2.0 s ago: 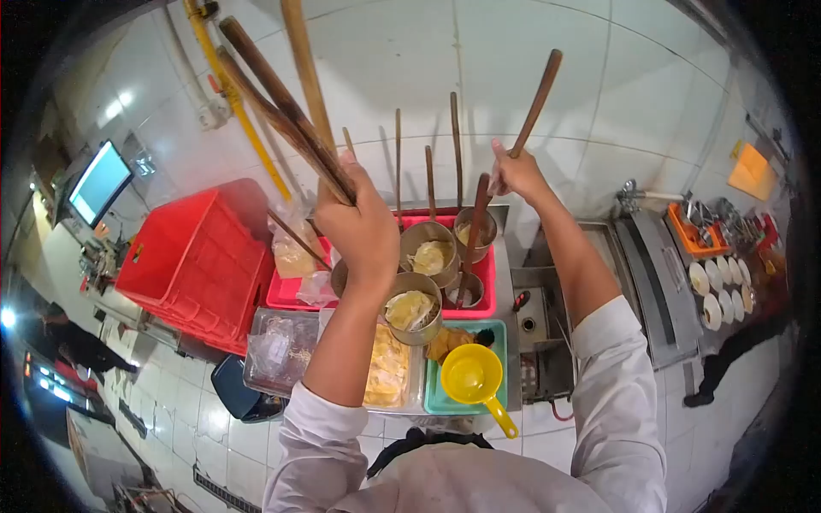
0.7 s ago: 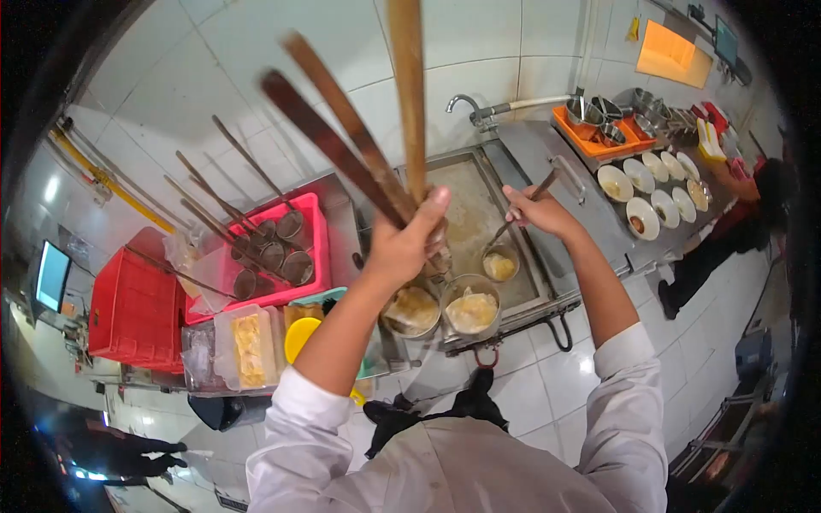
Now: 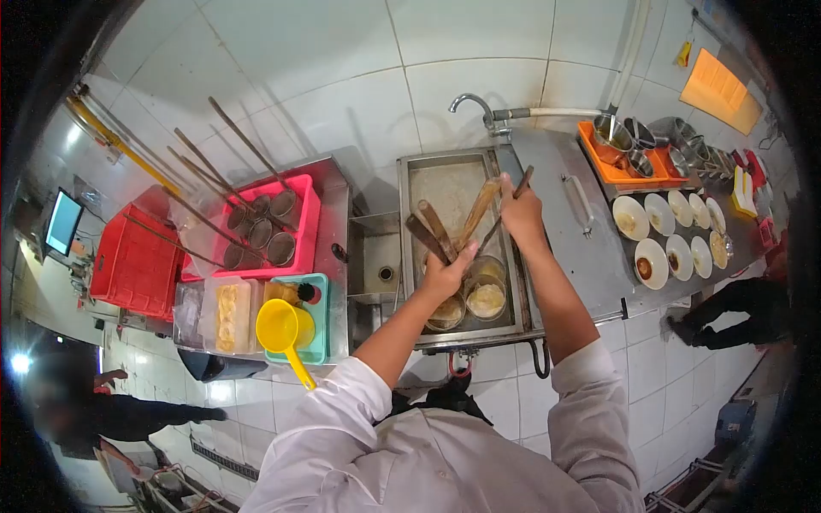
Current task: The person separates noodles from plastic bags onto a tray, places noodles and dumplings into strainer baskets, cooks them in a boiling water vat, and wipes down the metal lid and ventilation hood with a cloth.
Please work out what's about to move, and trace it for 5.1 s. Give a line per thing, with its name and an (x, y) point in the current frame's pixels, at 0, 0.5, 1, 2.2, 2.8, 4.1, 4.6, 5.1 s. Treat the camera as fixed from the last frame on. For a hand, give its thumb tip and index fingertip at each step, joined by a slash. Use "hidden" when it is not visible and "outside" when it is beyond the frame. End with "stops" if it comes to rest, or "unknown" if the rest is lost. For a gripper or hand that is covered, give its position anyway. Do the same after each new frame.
bunch of three wooden-handled strainer baskets: (459, 280) (456, 272) (467, 265) (459, 277) (471, 279) (463, 287) stops
wooden-handled strainer basket: (488, 263) (476, 243) (476, 246) (472, 252) hidden hidden hidden hidden
left hand: (474, 248)/(473, 244) (471, 229)/(465, 223) (496, 230)/(484, 228) (479, 266)/(467, 262) (487, 260)/(472, 255) (488, 272)/(474, 270) stops
right hand: (503, 175)/(506, 203) (462, 178)/(471, 192) (526, 220)/(523, 219) (388, 296)/(390, 292) (476, 355)/(464, 352) (468, 320)/(458, 331) (469, 331)/(466, 331) (464, 352)/(470, 355)

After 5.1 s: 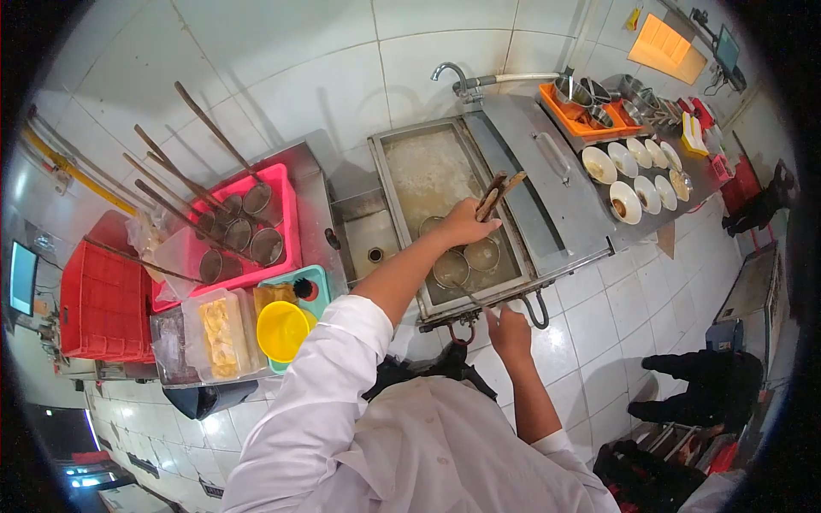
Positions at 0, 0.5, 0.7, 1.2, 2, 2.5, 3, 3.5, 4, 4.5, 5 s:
metal tongs: (477, 303) (477, 292) (476, 292) (482, 295) (521, 286) (514, 285) (514, 273) (527, 274) stops
left hand: (500, 222)/(484, 225) (501, 228)/(483, 229) (501, 233)/(482, 232) (498, 237)/(483, 235) (498, 214)/(488, 214) (517, 248)/(507, 228) (482, 291)/(465, 276) (457, 326)/(464, 329) (461, 325)/(467, 330) (463, 322)/(469, 330) (463, 361)/(461, 369)
right hand: (494, 306)/(498, 309) (495, 298)/(497, 300) (486, 298)/(494, 304) (491, 305)/(493, 309) (560, 302)/(557, 309) (531, 292)/(528, 294) (533, 281)/(532, 285) (552, 275)/(550, 276) (550, 273)/(550, 274) (550, 274)/(552, 275) (550, 277)/(542, 276)

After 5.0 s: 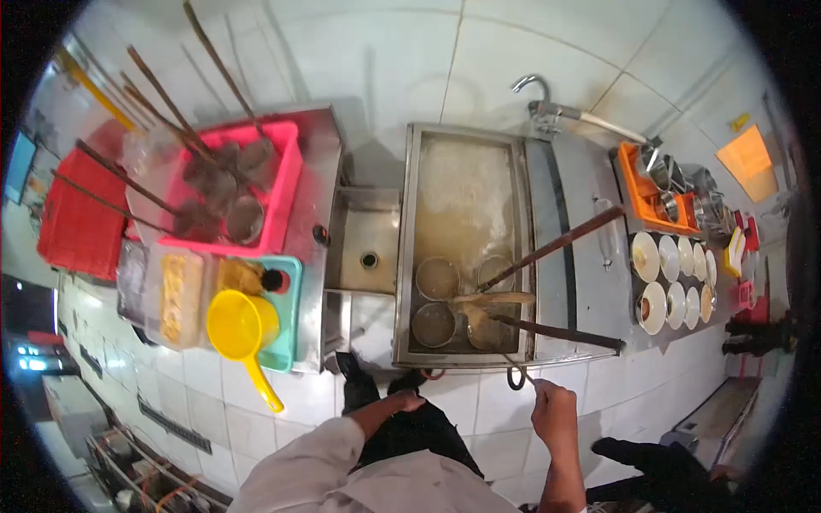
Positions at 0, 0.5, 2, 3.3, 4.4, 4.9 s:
bunch of three wooden-handled strainer baskets: (462, 308) (462, 308) (459, 302) (478, 313) (468, 313) (468, 313)
wooden-handled strainer basket: (498, 274) (498, 274) (498, 274) (507, 289) (497, 283) (500, 267)
metal tongs: (520, 368) (529, 373) (546, 377) (549, 346) (547, 341) (592, 352)
left hand: (421, 400)/(416, 406) (488, 406)/(493, 379) (580, 355)/(561, 355) (619, 333)/(578, 329) (618, 303)/(584, 300) (443, 237)/(466, 239)
right hand: (548, 387)/(539, 381) (544, 384)/(538, 383) (558, 370)/(534, 391) (560, 337)/(538, 356) (556, 326)/(537, 346) (616, 337)/(595, 365)

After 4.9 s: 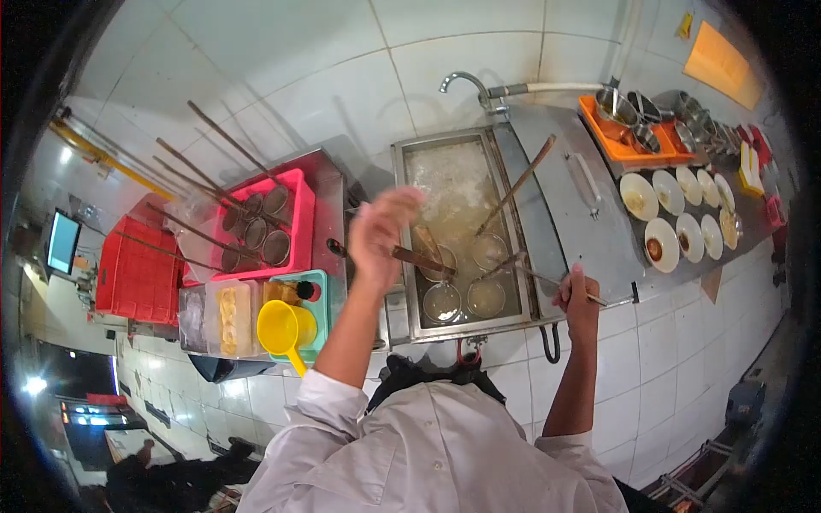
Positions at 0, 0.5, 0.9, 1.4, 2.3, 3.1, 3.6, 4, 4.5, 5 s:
metal tongs: (562, 286) (486, 258) (498, 262) (500, 255) (489, 269) (497, 251) (563, 340) (218, 332) (336, 284) (353, 255)
left hand: (375, 211)/(396, 209) (432, 265)/(428, 283) (425, 260)/(427, 284) (425, 262)/(428, 286) (437, 296)/(444, 313) (428, 203)/(470, 226) (273, 276)/(306, 258) (199, 339)/(209, 323) (214, 341)/(210, 337) (230, 365)/(215, 355)
right hand: (582, 266)/(571, 298) (483, 238)/(487, 260) (491, 244)/(490, 271) (501, 235)/(493, 259) (484, 249)/(486, 274) (513, 241)/(516, 266) (633, 328)/(606, 355) (344, 399)/(360, 403) (340, 306)/(346, 308) (340, 295)/(345, 284)

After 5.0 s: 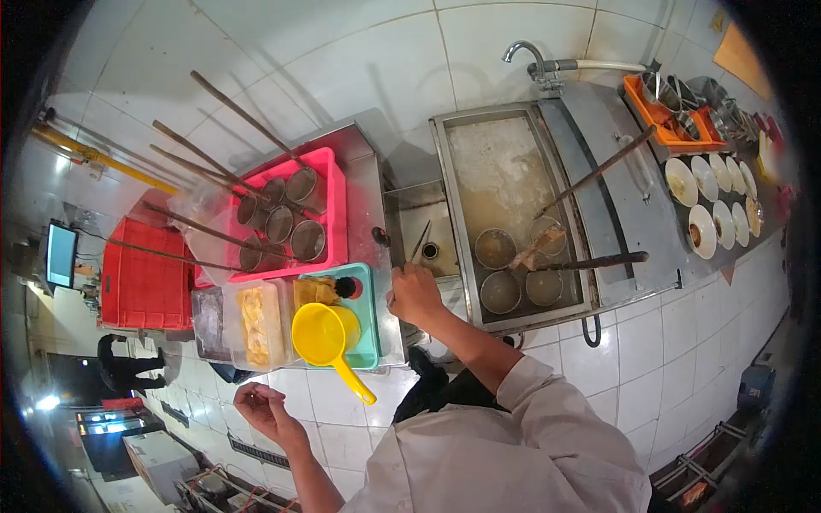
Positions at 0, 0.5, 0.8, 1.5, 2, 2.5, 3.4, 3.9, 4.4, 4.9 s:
metal tongs: (418, 249) (416, 246) (416, 244) (406, 249) (351, 274) (351, 274) hidden hidden hidden hidden
clear plastic bag of noodles: hidden hidden hidden hidden (184, 287) (184, 287) (188, 267) (181, 302) (190, 329) (192, 329)
left hand: (274, 395)/(254, 385) (272, 400)/(253, 392) (274, 398)/(255, 391) (264, 395)/(249, 388) (254, 357)/(243, 350) (231, 380)/(227, 384) (197, 317)/(196, 314) (184, 316)/(185, 299) (200, 333)/(205, 327) (189, 340)/(185, 331)
right hand: (394, 294)/(399, 280) (393, 291)/(398, 277) (395, 288)/(399, 274) (407, 276)/(409, 266) (413, 286)/(404, 265) (305, 316)/(313, 317) (187, 259)/(183, 252) (178, 288)/(175, 280) (185, 324)/(184, 322) (204, 324)/(206, 323)

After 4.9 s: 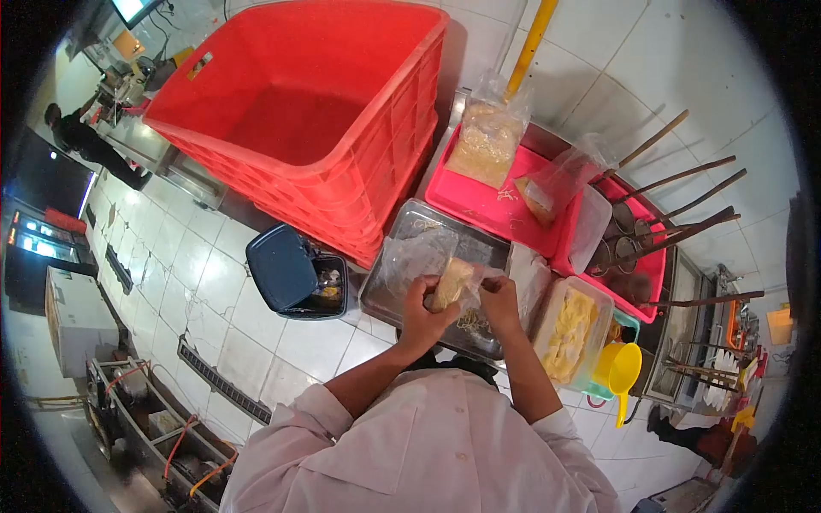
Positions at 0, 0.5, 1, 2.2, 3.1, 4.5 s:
clear plastic bag of noodles: (455, 283) (459, 310) (447, 289) (460, 300) (438, 296) (436, 301)
left hand: (457, 304)/(441, 280) (442, 315)/(451, 299) (438, 296)/(436, 278) (439, 290)/(447, 283) (424, 271)/(432, 279) (421, 297)/(425, 284)
right hand: (472, 284)/(470, 283) (463, 287)/(464, 283) (458, 296)/(459, 274) (457, 316)/(459, 295) (460, 309)/(456, 292) (457, 311)/(452, 295)

